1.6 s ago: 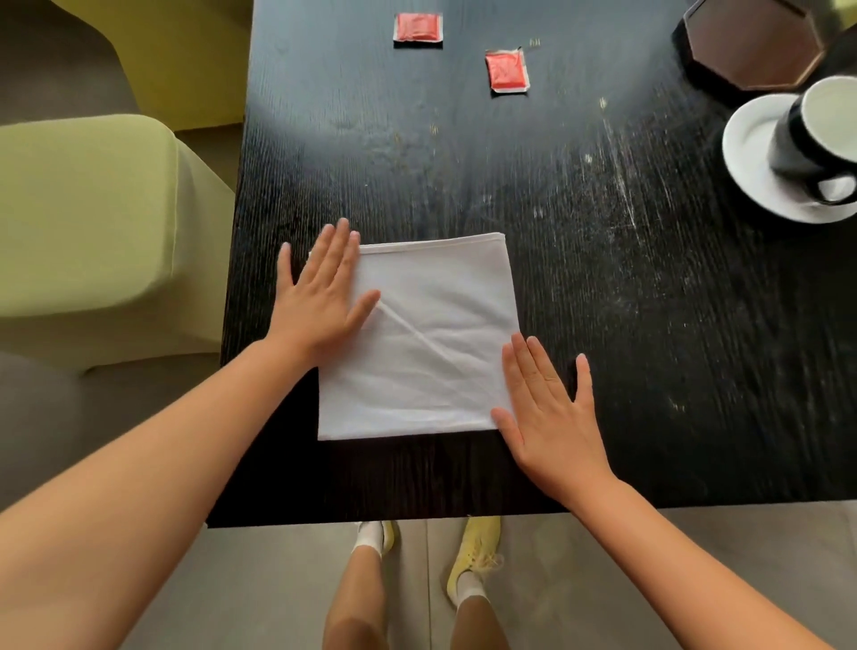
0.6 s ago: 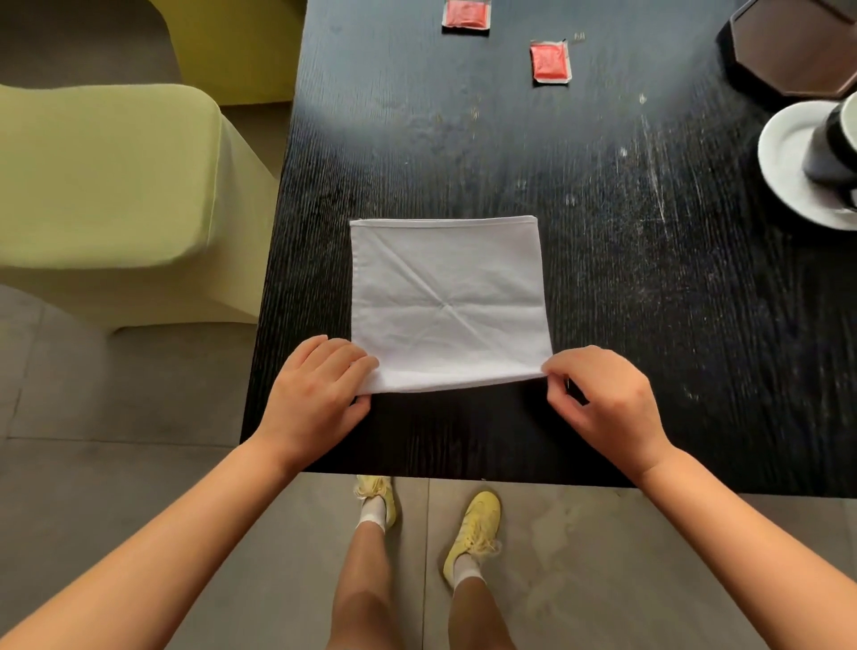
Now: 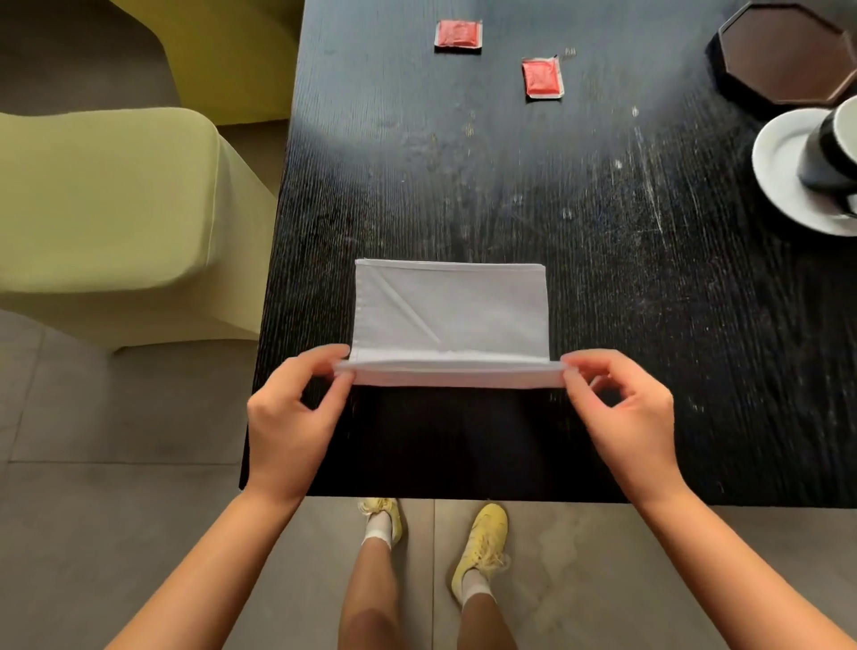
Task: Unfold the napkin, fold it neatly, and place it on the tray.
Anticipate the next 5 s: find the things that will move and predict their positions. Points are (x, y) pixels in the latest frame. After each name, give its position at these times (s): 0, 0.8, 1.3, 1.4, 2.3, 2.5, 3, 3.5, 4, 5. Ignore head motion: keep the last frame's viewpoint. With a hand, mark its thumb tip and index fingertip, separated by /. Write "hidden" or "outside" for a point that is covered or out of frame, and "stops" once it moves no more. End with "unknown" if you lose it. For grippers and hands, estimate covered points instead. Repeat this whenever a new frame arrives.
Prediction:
white cloth napkin: (451, 328) (450, 299) (451, 300) (450, 301) (449, 301) (448, 299) (450, 292) (409, 271) (390, 294) (399, 296)
left hand: (345, 367)/(343, 344) (367, 248)/(365, 243) (448, 296)/(453, 247) (446, 297)/(450, 252) (478, 317)/(470, 265) (478, 317)/(470, 264) (454, 297)/(429, 251) (404, 273)/(417, 282) (347, 309)/(337, 273) (364, 321)/(355, 269)
right hand: (565, 373)/(560, 360) (549, 264)/(545, 269) (461, 302)/(472, 259) (460, 304)/(474, 263) (546, 299)/(545, 302) (529, 302)/(535, 301) (526, 294)/(516, 289) (435, 283)/(404, 264) (398, 299)/(408, 246) (434, 302)/(456, 285)

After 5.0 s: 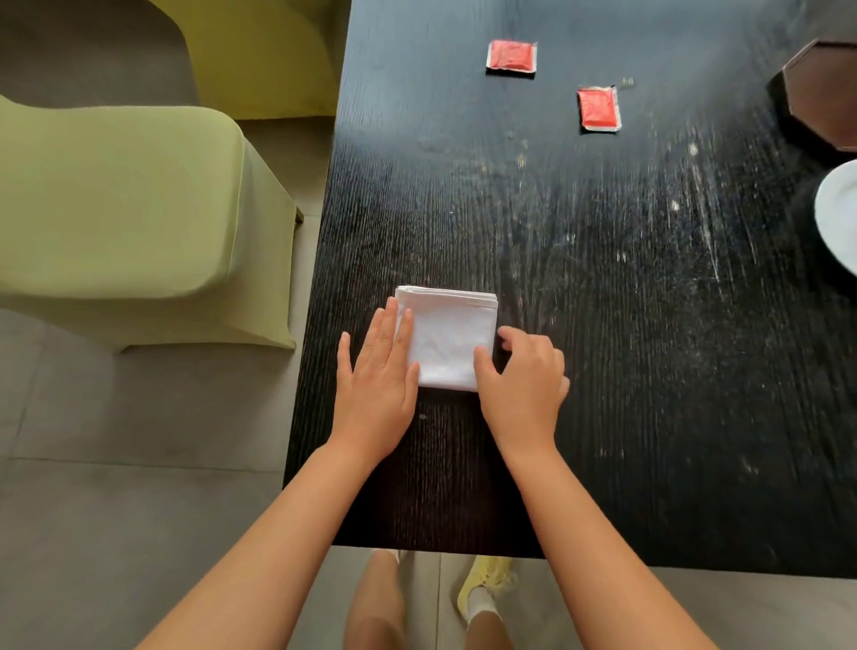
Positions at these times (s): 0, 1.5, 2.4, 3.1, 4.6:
white cloth napkin: (446, 338) hidden outside outside (856, 75)

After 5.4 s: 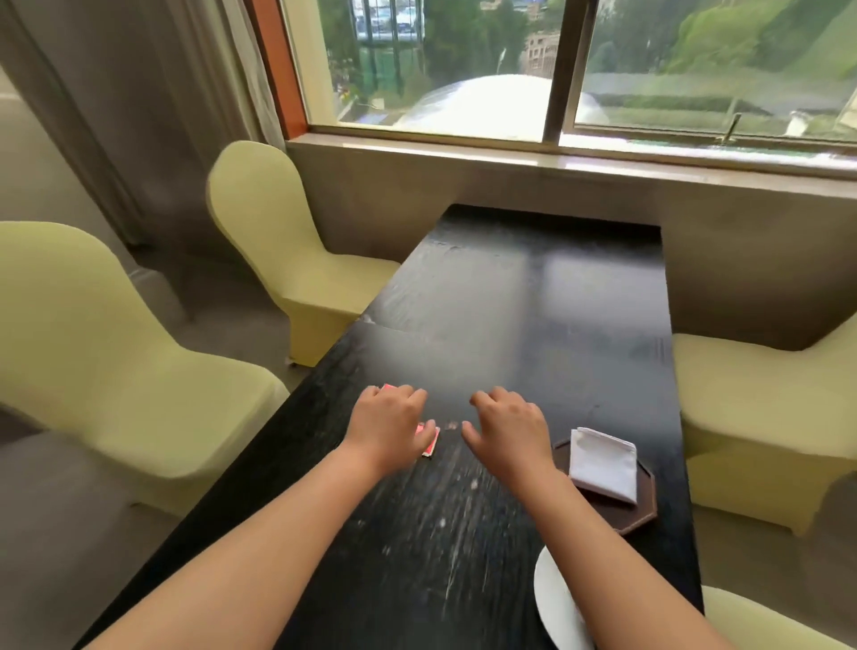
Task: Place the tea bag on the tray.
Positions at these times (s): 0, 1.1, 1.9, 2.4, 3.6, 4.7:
red tea bag packet: (390, 389) (396, 396) (378, 408) (329, 422) (305, 472) outside
red tea bag packet: (427, 440) (422, 437) (423, 436) (369, 416) (320, 467) outside
left hand: (433, 414)/(419, 402) (387, 407)/(403, 383) (370, 403)/(369, 405) (315, 422)/(321, 420) (317, 454)/(319, 438) outside
right hand: (464, 414)/(476, 401) (416, 445)/(421, 422) (426, 463)/(421, 453) (381, 423)/(377, 420) (329, 432)/(308, 432) outside

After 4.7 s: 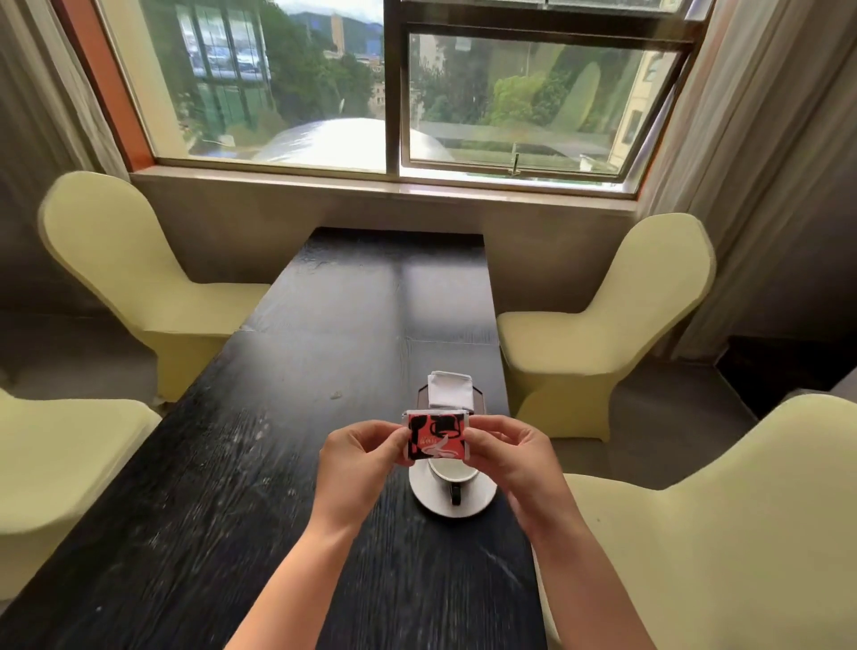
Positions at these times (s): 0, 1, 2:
red tea bag packet: (437, 436) (451, 395) (451, 420)
red tea bag packet: (437, 436) (451, 395) (451, 420)
left hand: (409, 428)/(418, 438) (436, 391)/(439, 392) (439, 412)/(436, 409)
right hand: (459, 433)/(459, 425) (463, 394)/(465, 392) (464, 416)/(465, 418)

